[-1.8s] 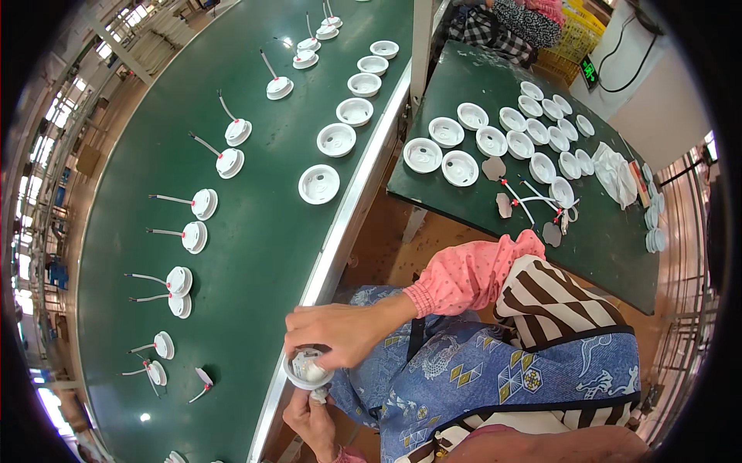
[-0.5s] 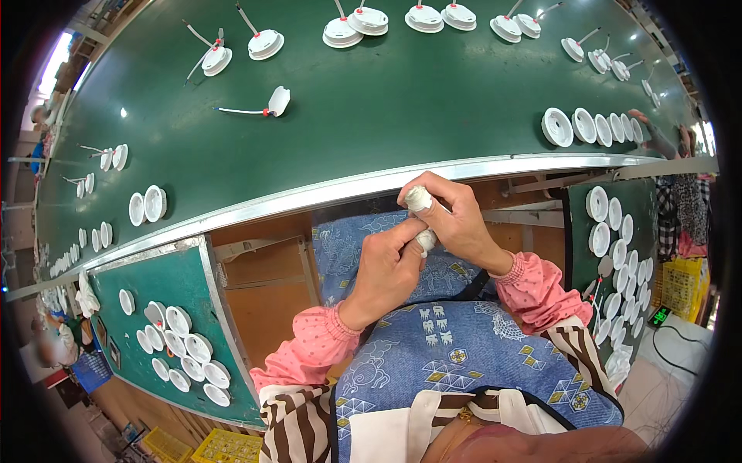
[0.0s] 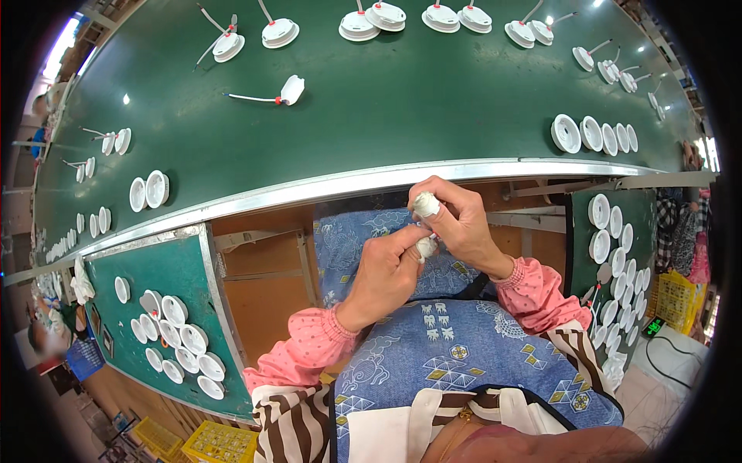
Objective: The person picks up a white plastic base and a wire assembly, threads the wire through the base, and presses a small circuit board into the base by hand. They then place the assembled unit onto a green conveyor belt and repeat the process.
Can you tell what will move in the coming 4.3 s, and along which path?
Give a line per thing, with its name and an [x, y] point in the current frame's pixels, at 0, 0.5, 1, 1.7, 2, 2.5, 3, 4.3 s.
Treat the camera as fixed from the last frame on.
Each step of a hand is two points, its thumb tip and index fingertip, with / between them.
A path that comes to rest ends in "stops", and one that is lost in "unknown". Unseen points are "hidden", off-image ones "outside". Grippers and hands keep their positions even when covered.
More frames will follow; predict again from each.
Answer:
white round lamp base with wired circuit board: [427, 215] [418, 229] [418, 247] [401, 225] [405, 207] [380, 209] [377, 212] [397, 225]
left hand: [416, 244]/[431, 242] [358, 231]/[368, 198] [379, 215]/[399, 233] [323, 203]/[354, 200] [338, 240]/[334, 218] [386, 232]/[349, 180] [372, 220]/[352, 189] [377, 227]/[373, 200]
right hand: [421, 202]/[415, 209] [415, 182]/[395, 208] [402, 202]/[389, 222] [403, 245]/[368, 191] [394, 235]/[394, 165] [424, 223]/[417, 192] [401, 218]/[395, 205] [406, 215]/[400, 202]

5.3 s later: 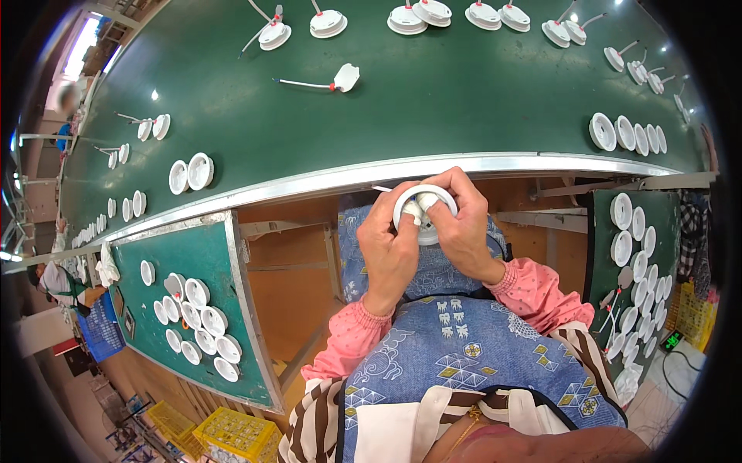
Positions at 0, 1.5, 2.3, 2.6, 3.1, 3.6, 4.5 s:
white round lamp base with wired circuit board: [424, 214] [410, 219] [412, 224] [413, 220] [411, 222] [422, 211] [447, 193]
left hand: [409, 211]/[414, 186] [393, 216]/[395, 189] [399, 219]/[397, 194] [398, 218]/[398, 191] [397, 214]/[397, 192] [408, 211]/[409, 183] [390, 200]/[412, 189]
right hand: [430, 199]/[426, 192] [418, 207]/[414, 195] [419, 213]/[415, 201] [421, 208]/[419, 197] [421, 211]/[416, 199] [431, 199]/[424, 188] [459, 171]/[416, 169]

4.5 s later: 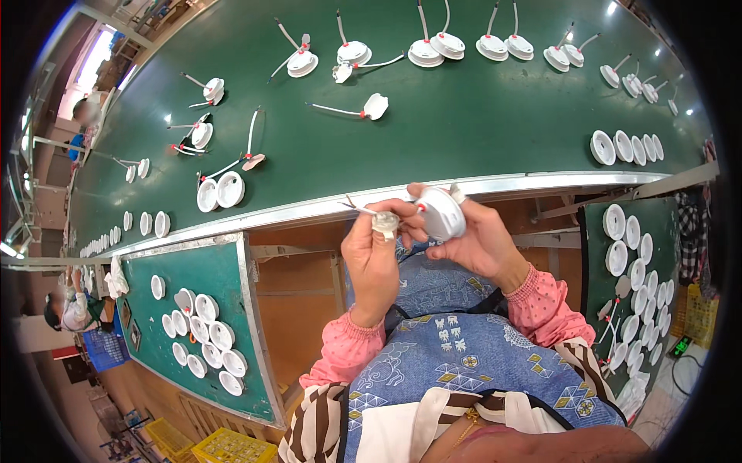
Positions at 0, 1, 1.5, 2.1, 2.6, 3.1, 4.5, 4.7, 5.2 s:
white round lamp base with wired circuit board: [441, 214] [438, 189] [400, 205] [406, 217] [226, 90] [281, 69] stops
small circuit board with white wire and red plug: [305, 42] [305, 42] [305, 42] [305, 42] [305, 42] [305, 42] outside outside [526, 126]
small circuit board with white wire and red plug: [376, 106] [376, 106] [376, 106] [376, 106] [376, 106] [376, 106] [363, 94] [393, 89] [594, 109]
small circuit board with white wire and red plug: [343, 72] [343, 72] [343, 72] [343, 72] [343, 72] [343, 72] [354, 92] [383, 83] [604, 103]
left hand: [388, 220]/[408, 211] [395, 213]/[401, 190] [415, 227]/[388, 192] [404, 226]/[396, 204] [228, 103]/[226, 92] [304, 66]/[301, 53] [228, 2]/outside [275, 12]/[279, 7] [506, 115]/[505, 117]
right hand: [451, 194]/[413, 195] [439, 177]/[428, 158] [422, 196]/[409, 161] [429, 209]/[419, 198] [414, 217]/[402, 197] [413, 215]/[400, 205] [397, 97]/[367, 79] [424, 93]/[396, 74] [587, 122]/[583, 99]

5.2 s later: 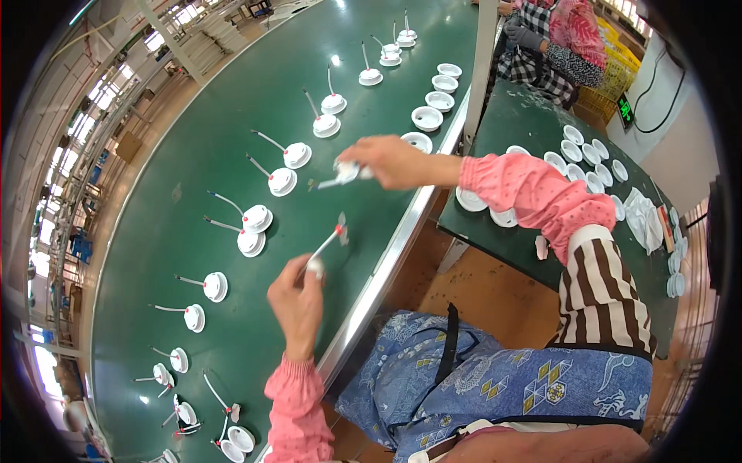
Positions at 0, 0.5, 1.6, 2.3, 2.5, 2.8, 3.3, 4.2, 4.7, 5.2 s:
white round plastic base: [241, 439] [241, 439] [241, 439] [241, 439] [241, 439] [241, 439] [241, 439] [267, 388] [292, 367] [300, 370]
small circuit board with white wire and red plug: [342, 229] [366, 149] [251, 404] [310, 390] [328, 398] [337, 399] [335, 381] [342, 338] [315, 351] [324, 370]
small circuit board with white wire and red plug: [351, 174] [378, 120] [381, 158] stops
small circuit board with white wire and red plug: [345, 169] [361, 114] [382, 137] stops
left hand: [312, 265]/[315, 262] [364, 189]/[351, 168] [243, 378]/[242, 373] [306, 411]/[307, 399] [334, 400]/[348, 391] [347, 391]/[341, 386] [340, 408]/[331, 400] [292, 389]/[246, 384] [318, 379]/[276, 353] [321, 385]/[285, 350]
right hand: [368, 170]/[344, 163] [381, 118]/[361, 111] [299, 352]/[296, 363] [329, 369]/[327, 368] [339, 382]/[340, 383] [344, 382]/[352, 387] [342, 364]/[344, 364] [347, 323]/[340, 327] [321, 332]/[323, 334] [338, 355]/[337, 356]

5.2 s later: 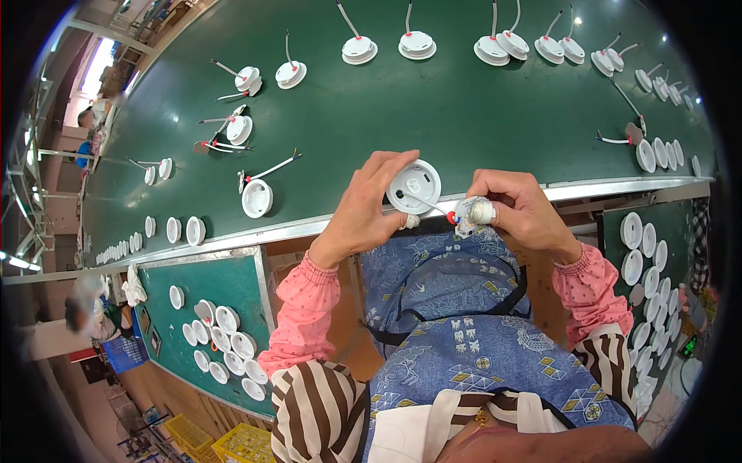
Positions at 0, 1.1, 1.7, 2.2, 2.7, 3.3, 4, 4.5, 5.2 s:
white round plastic base: [414, 188] [449, 221] [455, 223] [453, 229] [466, 244] [457, 228] [448, 226] [428, 247] [415, 234]
small circuit board with white wire and red plug: [470, 216] [449, 219] [450, 225] [448, 232] [473, 241] [467, 225] [457, 221] [430, 246] [415, 231]
left hand: [404, 218]/[414, 155] [441, 246]/[461, 181] [430, 242]/[433, 200] [430, 245]/[437, 245] [443, 258]/[452, 255] [440, 249]/[455, 248] [439, 248]/[452, 252] [427, 271]/[409, 216] [409, 242]/[394, 214]
right hand: [474, 213]/[470, 213] [465, 220]/[459, 209] [467, 235]/[464, 226] [467, 235]/[462, 212] [457, 265]/[443, 230] [437, 238]/[439, 213] [440, 230]/[435, 212] [442, 264]/[401, 220] [443, 226]/[443, 222]

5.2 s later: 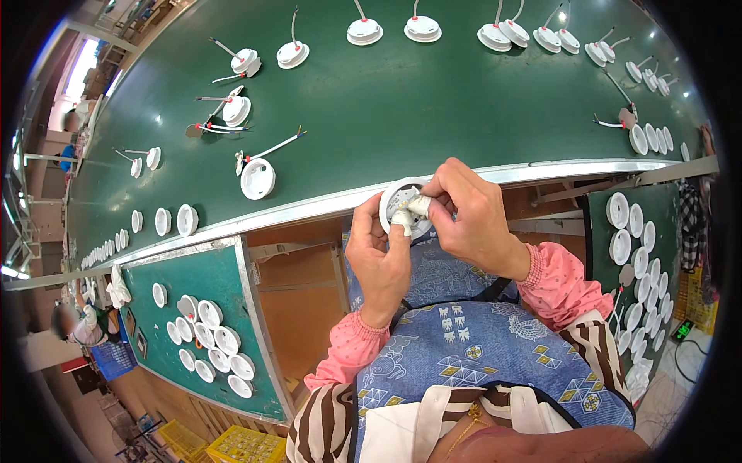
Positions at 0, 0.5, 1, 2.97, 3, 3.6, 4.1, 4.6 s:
white round plastic base: [408, 208] [413, 215] [418, 202] [419, 217] [419, 218] [414, 209] [422, 208] [452, 181]
small circuit board with white wire and red plug: [407, 207] [413, 216] [415, 202] [419, 216] [419, 216] [413, 207] [422, 208] hidden
left hand: [401, 219]/[385, 192] [405, 220]/[392, 191] [410, 220]/[386, 178] [402, 215]/[405, 184] [402, 215]/[405, 184] [400, 215]/[396, 177] [402, 217]/[400, 176] [422, 209]/[426, 189]
right hand: [434, 202]/[436, 197] [437, 211]/[416, 183] [432, 196]/[425, 181] [430, 207]/[429, 196] [430, 208]/[429, 197] [425, 198]/[426, 188] [425, 197]/[426, 184] [469, 171]/[439, 147]

